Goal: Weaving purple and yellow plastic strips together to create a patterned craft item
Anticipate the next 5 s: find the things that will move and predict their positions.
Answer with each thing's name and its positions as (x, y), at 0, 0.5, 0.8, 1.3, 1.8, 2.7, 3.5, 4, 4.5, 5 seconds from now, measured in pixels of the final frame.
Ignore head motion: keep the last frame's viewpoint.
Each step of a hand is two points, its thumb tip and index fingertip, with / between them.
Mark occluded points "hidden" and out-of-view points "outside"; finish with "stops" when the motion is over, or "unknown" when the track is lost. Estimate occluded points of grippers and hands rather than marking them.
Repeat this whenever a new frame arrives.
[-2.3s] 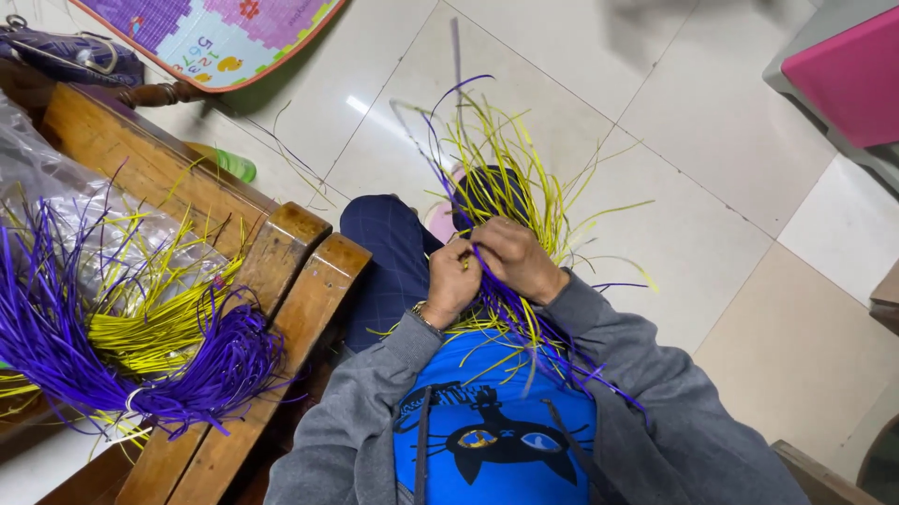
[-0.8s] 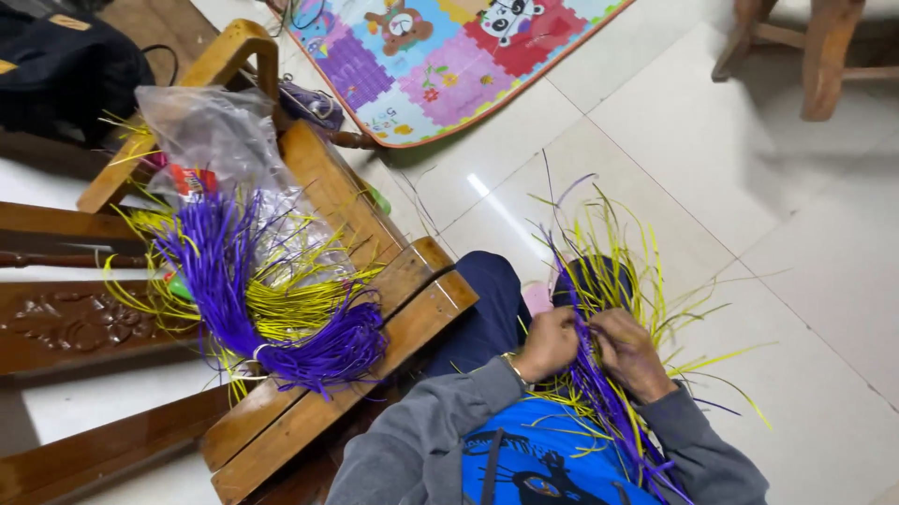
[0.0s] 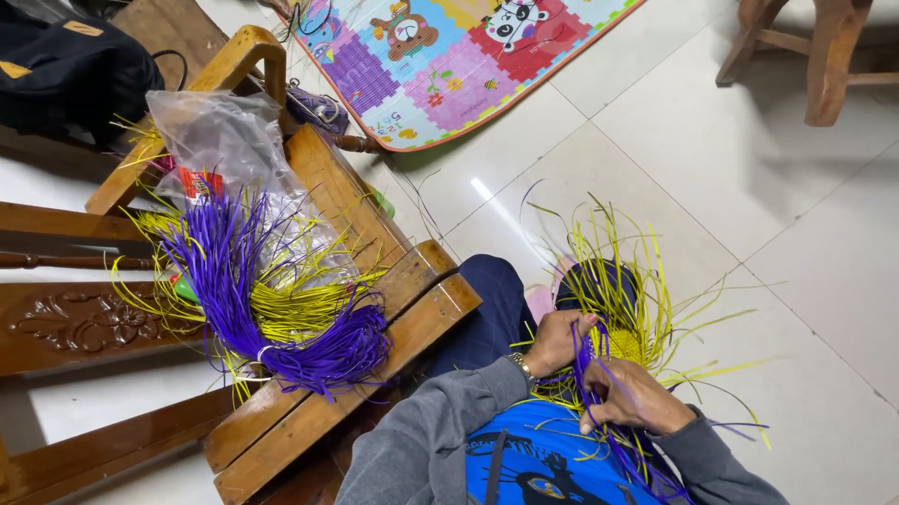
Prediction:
purple and yellow woven piece: (607, 348) (608, 341) (614, 345) (610, 352) (629, 333) (610, 323) (607, 337) stops
purple plastic strip: hidden hidden hidden hidden hidden hidden (506, 318) (670, 384) (638, 340) (725, 355)
left hand: (595, 321)/(583, 340) (591, 291)/(579, 301) (612, 305)/(600, 308) (593, 319)/(594, 322) (602, 311)/(598, 324) (542, 290)/(538, 288) (613, 336)/(623, 359) (642, 394)/(640, 408) (610, 362)/(619, 369) (615, 368)/(625, 372)
right hand: (584, 430)/(597, 395) (583, 419)/(593, 379) (585, 420)/(598, 383) (685, 442)/(670, 423) (745, 238)/(740, 224) (394, 334)/(398, 334) (633, 366)/(649, 355) (690, 369)/(717, 392) (632, 361)/(628, 350) (637, 365)/(623, 353)

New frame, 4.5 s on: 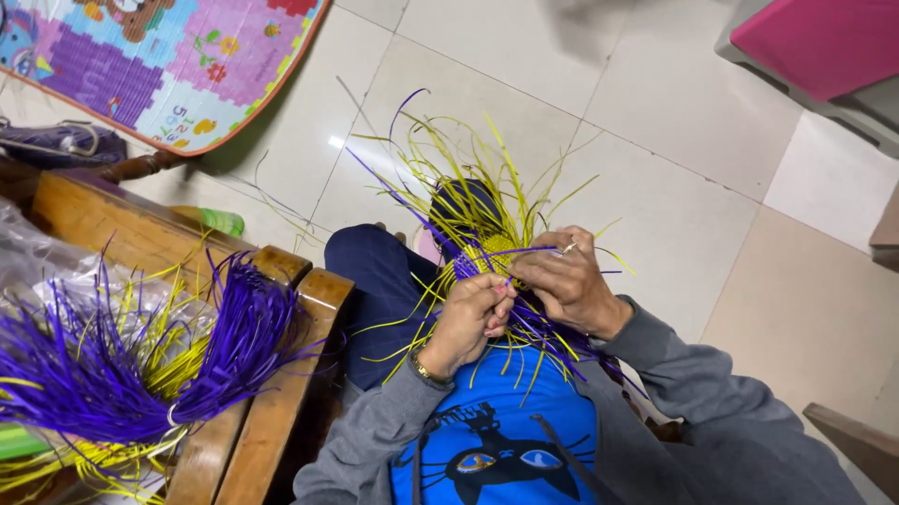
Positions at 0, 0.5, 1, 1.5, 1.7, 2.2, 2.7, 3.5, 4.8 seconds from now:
purple plastic strip: (517, 255) (589, 234) (519, 261) (660, 180) (517, 289) (556, 248) (639, 90) (499, 269) (467, 254)
left hand: (502, 287)/(512, 290) (510, 290)/(518, 289) (494, 301)/(504, 302) (491, 307)/(499, 308) (508, 300)/(518, 298) (450, 314)/(463, 315) (480, 254)/(480, 247) (421, 310)/(440, 313) (465, 246)/(467, 247)
right hand: (519, 278)/(511, 270) (521, 282)/(506, 277) (569, 198)/(560, 194) (604, 212)/(605, 222) (531, 292)/(522, 288) (654, 200)/(643, 201) (636, 176)/(632, 172) (549, 240)/(546, 241) (488, 258)/(480, 263)

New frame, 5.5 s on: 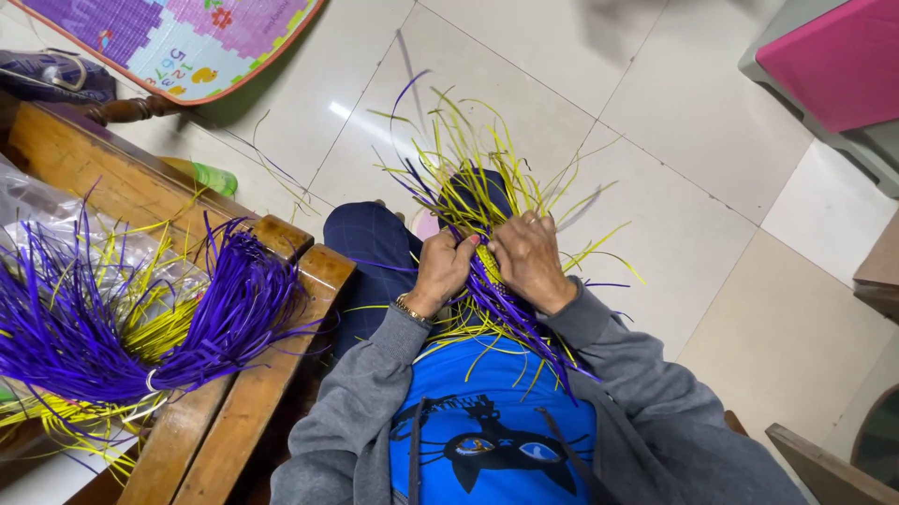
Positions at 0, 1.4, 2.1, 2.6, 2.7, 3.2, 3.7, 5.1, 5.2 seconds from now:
purple plastic strip: (478, 243) (534, 235) (479, 242) hidden hidden hidden hidden hidden hidden
left hand: (472, 236)/(470, 252) (469, 237)/(471, 246) (476, 238)/(469, 241) (466, 228)/(471, 217) (462, 229)/(473, 216) (476, 227)/(473, 222) (464, 228)/(472, 225) (474, 248)/(472, 246) (474, 248)/(475, 254)
right hand: (489, 243)/(496, 243) (605, 223)/(605, 221) (488, 250)/(484, 246) stops

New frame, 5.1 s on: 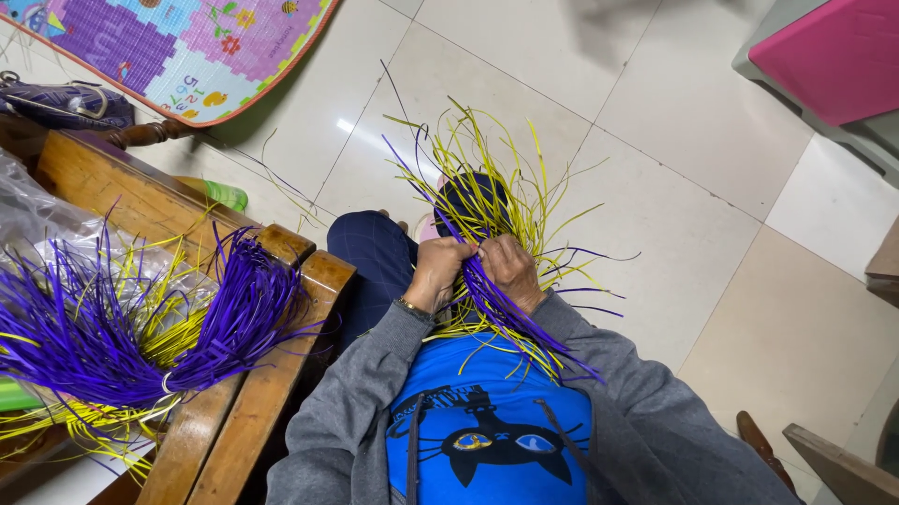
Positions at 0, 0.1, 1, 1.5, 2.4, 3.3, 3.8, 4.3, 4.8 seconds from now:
left hand: (472, 248)/(470, 246) (471, 248)/(472, 254) (471, 246)/(475, 250) (473, 247)/(477, 246) (461, 246)/(460, 250) (457, 260)/(463, 260) (456, 261)/(463, 255) (468, 254)/(470, 254) (459, 256)/(463, 265)
right hand: (483, 248)/(483, 246) (484, 248)/(483, 246) (475, 269)/(474, 261) (481, 227)/(481, 235) (488, 257)/(477, 248) (492, 263)/(475, 247) (462, 257)/(450, 251) (462, 246)/(458, 240) (479, 266)/(469, 263)

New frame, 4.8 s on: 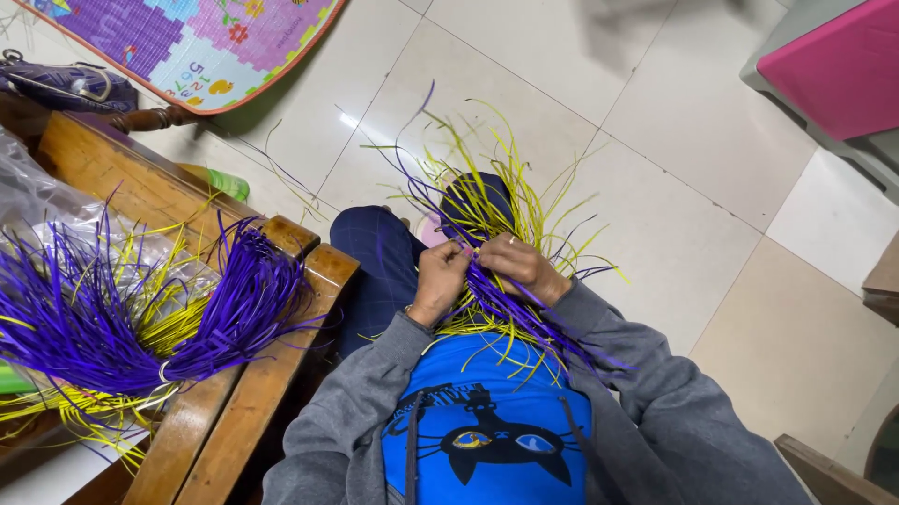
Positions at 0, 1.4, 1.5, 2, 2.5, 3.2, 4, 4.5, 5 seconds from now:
purple and yellow woven piece: (482, 278) (482, 276) (483, 274) (480, 272) (484, 274) (462, 287) (484, 266) (466, 272) (450, 289)
purple plastic strip: hidden hidden hidden hidden hidden hidden hidden (240, 221) (403, 196)
left hand: (464, 253)/(468, 262) (474, 251)/(476, 258) (473, 251)/(477, 258) (465, 244)/(475, 255) (475, 230)/(472, 242) (470, 244)/(467, 255) (485, 231)/(480, 235) (476, 229)/(473, 233) (457, 251)/(431, 233)
right hand: (485, 264)/(475, 260) (483, 259)/(472, 252) (485, 262)/(475, 253) (479, 262)/(480, 263) (466, 313)/(486, 283) (464, 316)/(462, 291) (312, 208)/(302, 204) (236, 205)/(247, 207) (499, 173)/(495, 183)

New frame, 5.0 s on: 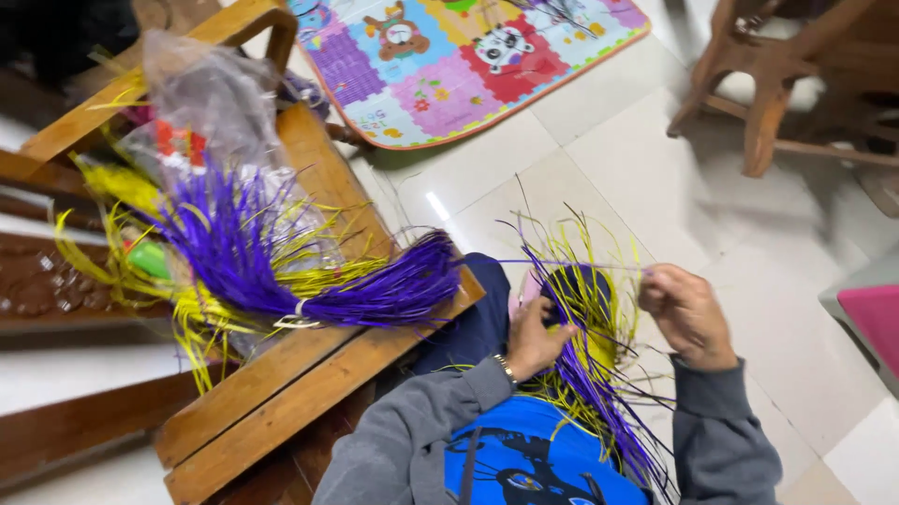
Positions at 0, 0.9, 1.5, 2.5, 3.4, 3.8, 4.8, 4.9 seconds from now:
purple and yellow woven piece: (583, 351) (692, 353) (692, 353) (692, 353) (692, 353) (628, 342) (596, 341) (594, 343)
purple plastic strip: (562, 262) (649, 370) (673, 372) (592, 196) (660, 252) (480, 208) (591, 324) (589, 325)
left hand: (573, 328)/(550, 305) (646, 390)/(640, 399) (657, 394)/(664, 405) (650, 290)/(652, 293) (647, 299)/(657, 298) (512, 225)/(502, 213) (571, 322)/(571, 330) (578, 327)/(579, 333)
right hand: (656, 274)/(650, 281) (672, 372)/(655, 362) (722, 336)/(713, 331) (647, 299)/(643, 299) (650, 309)/(646, 299) (616, 305)/(608, 301) (599, 347)/(593, 355) (589, 345)/(586, 351)

